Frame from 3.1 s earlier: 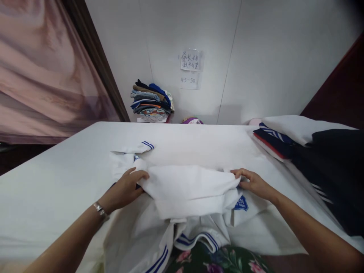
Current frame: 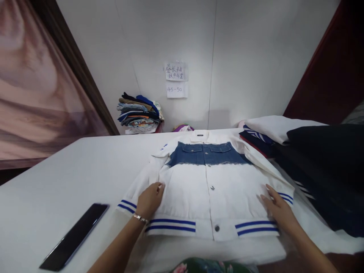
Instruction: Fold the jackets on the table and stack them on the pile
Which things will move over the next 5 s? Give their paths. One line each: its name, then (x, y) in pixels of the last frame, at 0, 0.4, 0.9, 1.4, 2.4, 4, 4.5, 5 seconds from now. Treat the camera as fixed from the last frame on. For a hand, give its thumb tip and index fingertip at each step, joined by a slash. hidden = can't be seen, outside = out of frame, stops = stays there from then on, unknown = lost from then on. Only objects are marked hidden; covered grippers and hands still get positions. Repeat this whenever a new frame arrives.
white jacket with denim panel and blue stripes: (206, 179) (208, 180) (207, 179) (204, 178) (206, 181) (204, 176) (196, 177) (196, 178)
left hand: (163, 185)/(162, 186) (159, 189)/(158, 184) (154, 187)/(151, 188) (155, 183)/(152, 179) (239, 188)/(229, 187) (196, 91)/(197, 92) (189, 110)/(188, 107) (224, 181)/(226, 178)
right hand: (262, 195)/(266, 186) (263, 197)/(267, 186) (287, 193)/(292, 183) (289, 177)/(287, 170) (244, 197)/(241, 182) (228, 206)/(219, 190) (221, 193)/(217, 181) (230, 170)/(226, 167)

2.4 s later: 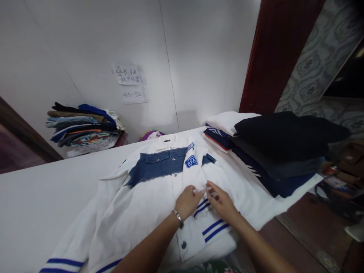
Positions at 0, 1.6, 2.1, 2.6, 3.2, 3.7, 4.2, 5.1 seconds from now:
white jacket with denim panel and blue stripes: (172, 191) (163, 189) (156, 192) (158, 193) (157, 196) (163, 193) (166, 193) (167, 193)
left hand: (203, 189)/(196, 190) (142, 97)/(144, 98) (139, 118)/(138, 115) (185, 188)/(187, 183) (190, 190)/(189, 187) (164, 158)/(163, 161) (161, 155)/(162, 157) (173, 165)/(170, 160)
right hand: (208, 196)/(206, 182) (191, 213)/(181, 198) (186, 200)/(181, 188) (194, 172)/(192, 169) (195, 179)/(191, 168) (179, 190)/(180, 180) (180, 190)/(181, 179) (177, 165)/(181, 157)

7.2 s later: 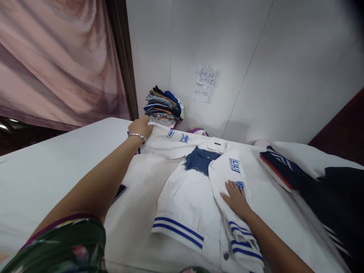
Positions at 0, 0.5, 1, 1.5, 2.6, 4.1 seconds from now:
white jacket with denim panel and blue stripes: (202, 190) (200, 194) (200, 193) (201, 192) (203, 191) (220, 189)
left hand: (153, 125)/(150, 125) (200, 131)/(198, 135) (177, 161)/(175, 164) (182, 165)/(180, 166) (175, 182)/(174, 178) (204, 178)/(204, 178)

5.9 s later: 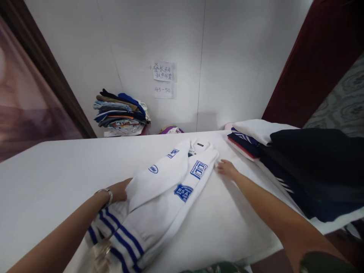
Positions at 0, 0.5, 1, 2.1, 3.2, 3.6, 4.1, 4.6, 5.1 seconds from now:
white jacket with denim panel and blue stripes: (168, 188) (168, 188) (181, 201) (178, 202) (181, 202) stops
right hand: (215, 163)/(217, 162) (220, 154)/(220, 154) (261, 190)/(263, 185) (225, 160)/(225, 162) unknown

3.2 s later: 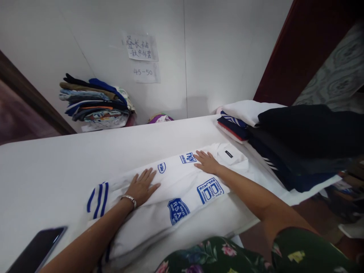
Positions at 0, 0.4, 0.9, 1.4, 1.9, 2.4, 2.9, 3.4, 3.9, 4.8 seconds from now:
left hand: (157, 185)/(156, 172) (157, 184)/(157, 172) (160, 182)/(158, 170) (169, 194)/(175, 192) (172, 197)/(176, 192) (176, 200)/(176, 192) (175, 200)/(177, 195) (175, 203)/(178, 196) (137, 204)/(142, 200) (87, 212)/(86, 208)

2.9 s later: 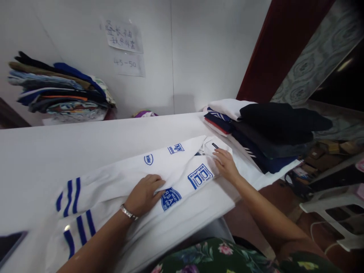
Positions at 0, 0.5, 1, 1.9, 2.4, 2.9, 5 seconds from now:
white jacket with denim panel and blue stripes: (158, 182) (159, 182) (165, 180) (163, 183) (163, 182) (163, 183) (148, 185)
left hand: (164, 190)/(166, 185) (164, 192)/(166, 186) (121, 198)/(127, 193) (55, 211)/(52, 208) (64, 207)/(66, 205) (47, 205)/(60, 205) (67, 199)/(44, 196)
right hand: (215, 160)/(211, 154) (176, 171)/(175, 159) (179, 171)/(177, 161) (176, 177)/(168, 166) (168, 193)/(159, 186) (168, 192)/(159, 187) (170, 173)/(169, 159)

